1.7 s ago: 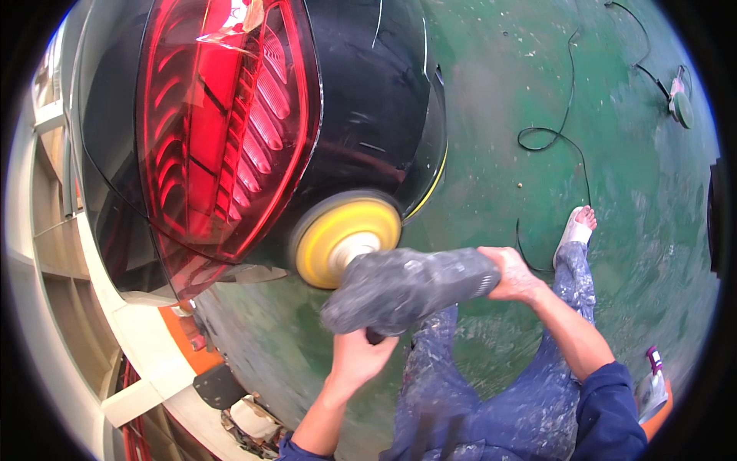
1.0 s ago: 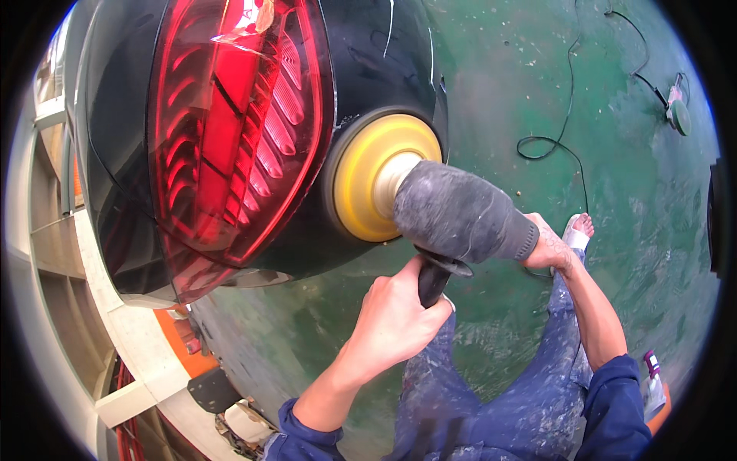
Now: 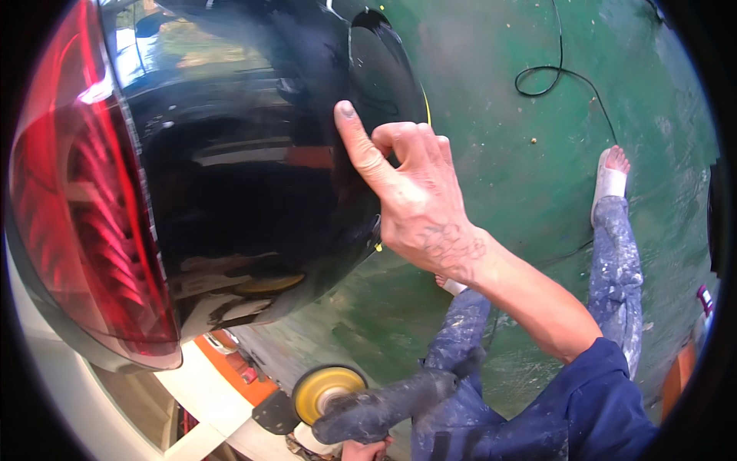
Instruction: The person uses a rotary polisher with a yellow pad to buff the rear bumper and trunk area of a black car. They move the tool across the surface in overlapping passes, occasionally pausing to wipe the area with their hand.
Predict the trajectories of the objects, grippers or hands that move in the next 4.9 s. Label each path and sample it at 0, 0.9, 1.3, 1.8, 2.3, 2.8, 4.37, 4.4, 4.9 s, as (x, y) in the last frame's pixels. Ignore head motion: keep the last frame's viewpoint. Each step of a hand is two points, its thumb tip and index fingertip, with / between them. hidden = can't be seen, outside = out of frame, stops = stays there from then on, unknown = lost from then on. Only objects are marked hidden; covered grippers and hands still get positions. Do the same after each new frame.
grey rotary polisher with yellow pad: (363, 411) (394, 399) (390, 401) (390, 391) (383, 396) (388, 398) (406, 381) stops
left hand: (384, 451)/(380, 460) (408, 456)/(412, 455) (409, 453)/(410, 459) (406, 445)/(401, 452) (409, 438)/(405, 450) (409, 440)/(412, 443) (421, 410)/(424, 411) stops
right hand: (389, 180)/(345, 112) (402, 81)/(401, 15) (276, 223)/(282, 130) (282, 181)/(311, 83) (297, 324)/(296, 276) (302, 290)/(333, 231) (387, 22)/outside (366, 19)/outside (408, 271)/(435, 241)

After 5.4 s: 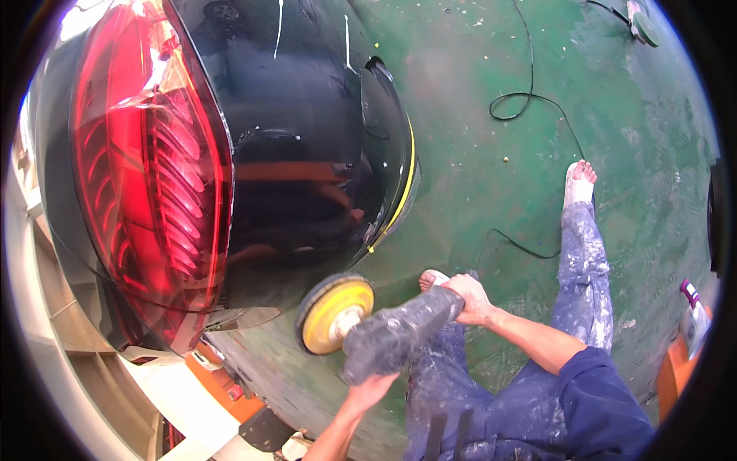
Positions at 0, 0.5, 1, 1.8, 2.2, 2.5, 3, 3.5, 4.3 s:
grey rotary polisher with yellow pad: (380, 334) (399, 248) (379, 324) (408, 293) (406, 289) (443, 166) (420, 263) (404, 260) (423, 129)
left hand: (398, 371)/(395, 362) (427, 317)/(428, 308) (396, 359)/(393, 343) (411, 336)/(409, 330) (425, 331)/(425, 322) (475, 190)/(479, 190) (457, 302)/(463, 293) (438, 317)/(449, 299) (464, 160)/(480, 157)
right hand: (446, 314)/(440, 294) (463, 264)/(462, 246) (428, 299)/(427, 281) (424, 278)/(421, 261) (426, 294)/(422, 276) (467, 261)/(451, 237) (451, 311)/(439, 293) (458, 274)/(450, 252) (488, 224)/(481, 211)

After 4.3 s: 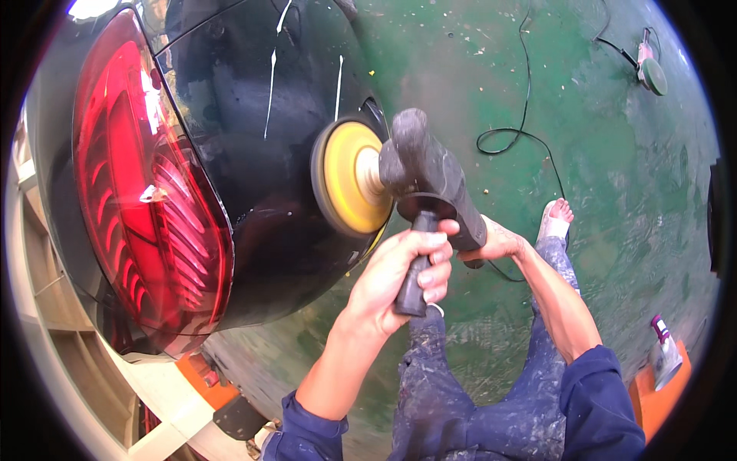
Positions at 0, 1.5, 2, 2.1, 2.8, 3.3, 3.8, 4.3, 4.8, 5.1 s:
grey rotary polisher with yellow pad: (409, 175) (385, 175) (374, 57) (362, 35) (369, 40) (427, 246) (374, 139) (426, 311) (397, 132) (421, 157)
left hand: (438, 235)/(455, 227) (415, 171)/(434, 168) (409, 14)/(421, 29) outside/(412, 8) outside/(415, 11) (465, 308)/(462, 298) (443, 177)/(428, 160) (463, 341)/(435, 311) (454, 151)/(424, 134) (473, 167)/(444, 152)
right hand: (460, 260)/(455, 247) (464, 200)/(444, 182) (456, 71)/(437, 68) (446, 57)/(429, 54) (460, 92)/(446, 89) (476, 215)/(467, 195) (460, 94)/(450, 72) (484, 205)/(456, 181) (471, 88)/(455, 66) (485, 119)/(471, 100)

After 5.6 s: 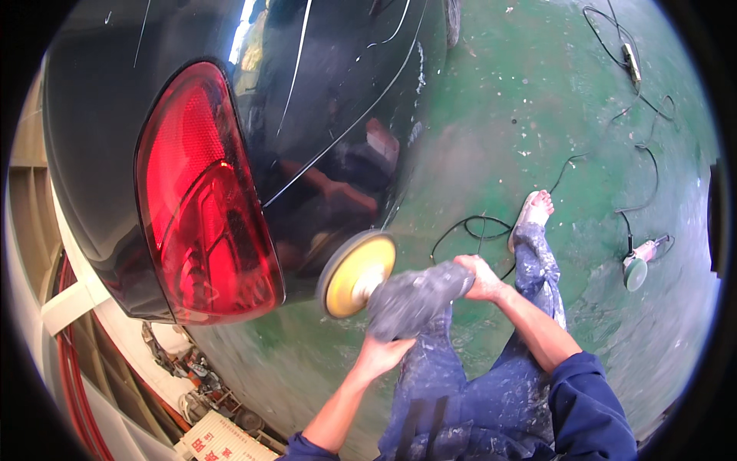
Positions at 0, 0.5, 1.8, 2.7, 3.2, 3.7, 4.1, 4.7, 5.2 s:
grey rotary polisher with yellow pad: (398, 297) (432, 242) (401, 263) (405, 213) (367, 319) (364, 237) (333, 335) (442, 99) (410, 198)
left hand: (413, 338)/(409, 326) (440, 318)/(445, 296) (418, 311)/(426, 306) (426, 288)/(434, 278) (383, 373)/(390, 362) (393, 336)/(406, 312) (357, 396)/(367, 378) (466, 175)/(481, 170) (442, 273)/(447, 264)
right hand: (454, 290)/(453, 272) (442, 287)/(436, 268) (409, 307)/(404, 286) (451, 257)/(448, 241) (426, 311)/(423, 293) (439, 254)/(437, 234) (422, 305)/(419, 278) (460, 209)/(456, 188) (445, 268)/(439, 252)

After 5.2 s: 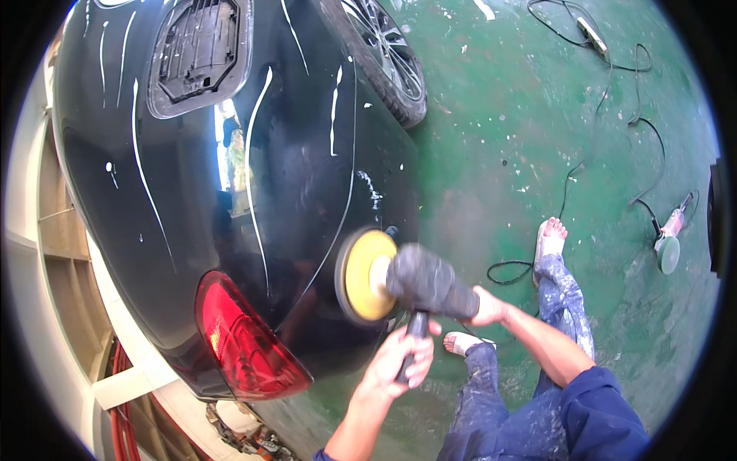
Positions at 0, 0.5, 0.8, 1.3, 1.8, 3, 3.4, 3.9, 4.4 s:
grey rotary polisher with yellow pad: (409, 279) (426, 245) (415, 323) (435, 235) (429, 234) (438, 234) (421, 311) (447, 257) (447, 240)
left hand: (427, 340)/(436, 330) (436, 305)/(447, 296) (434, 370)/(442, 358) (446, 285)/(459, 275) (439, 276)/(453, 269) (447, 265)/(458, 260) (437, 336)/(447, 327) (464, 270)/(470, 267) (462, 254)/(468, 253)
right hand: (462, 324)/(454, 312) (458, 313)/(452, 302) (457, 350)/(452, 343) (459, 309)/(452, 295) (455, 301)/(446, 283) (453, 309)/(441, 288) (441, 348)/(433, 335) (451, 327)/(440, 304) (451, 320)/(441, 301)

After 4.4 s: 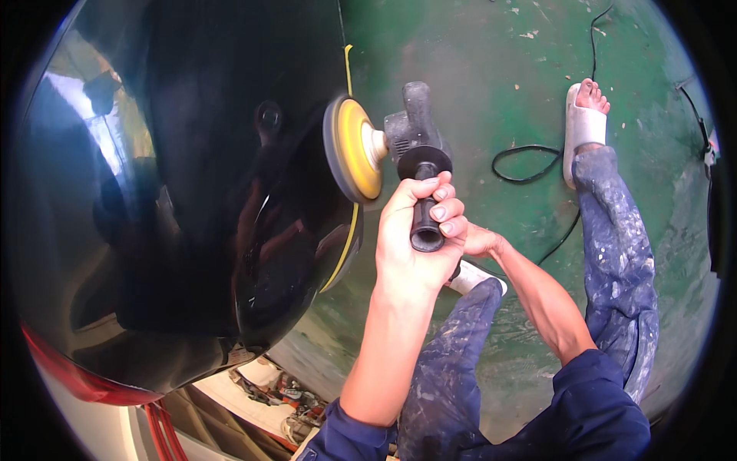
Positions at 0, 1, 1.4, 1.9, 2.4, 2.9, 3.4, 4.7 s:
grey rotary polisher with yellow pad: (405, 141) (386, 189) (393, 106) (385, 161) (383, 61) (372, 243) (399, 199) (396, 220)
left hand: (429, 187)/(445, 179) (422, 246)/(438, 229) (440, 132)/(455, 129) (438, 198)/(456, 183) (437, 97)/(461, 93) (390, 301)/(410, 281) (410, 260)/(430, 247) (400, 309)/(417, 289)
right hand: (439, 265)/(421, 230) (413, 282)/(398, 253) (431, 239)/(418, 213) (425, 259)/(415, 241) (431, 207)/(422, 187) (394, 322)/(384, 300) (401, 310)/(389, 287) (410, 293)/(401, 279)

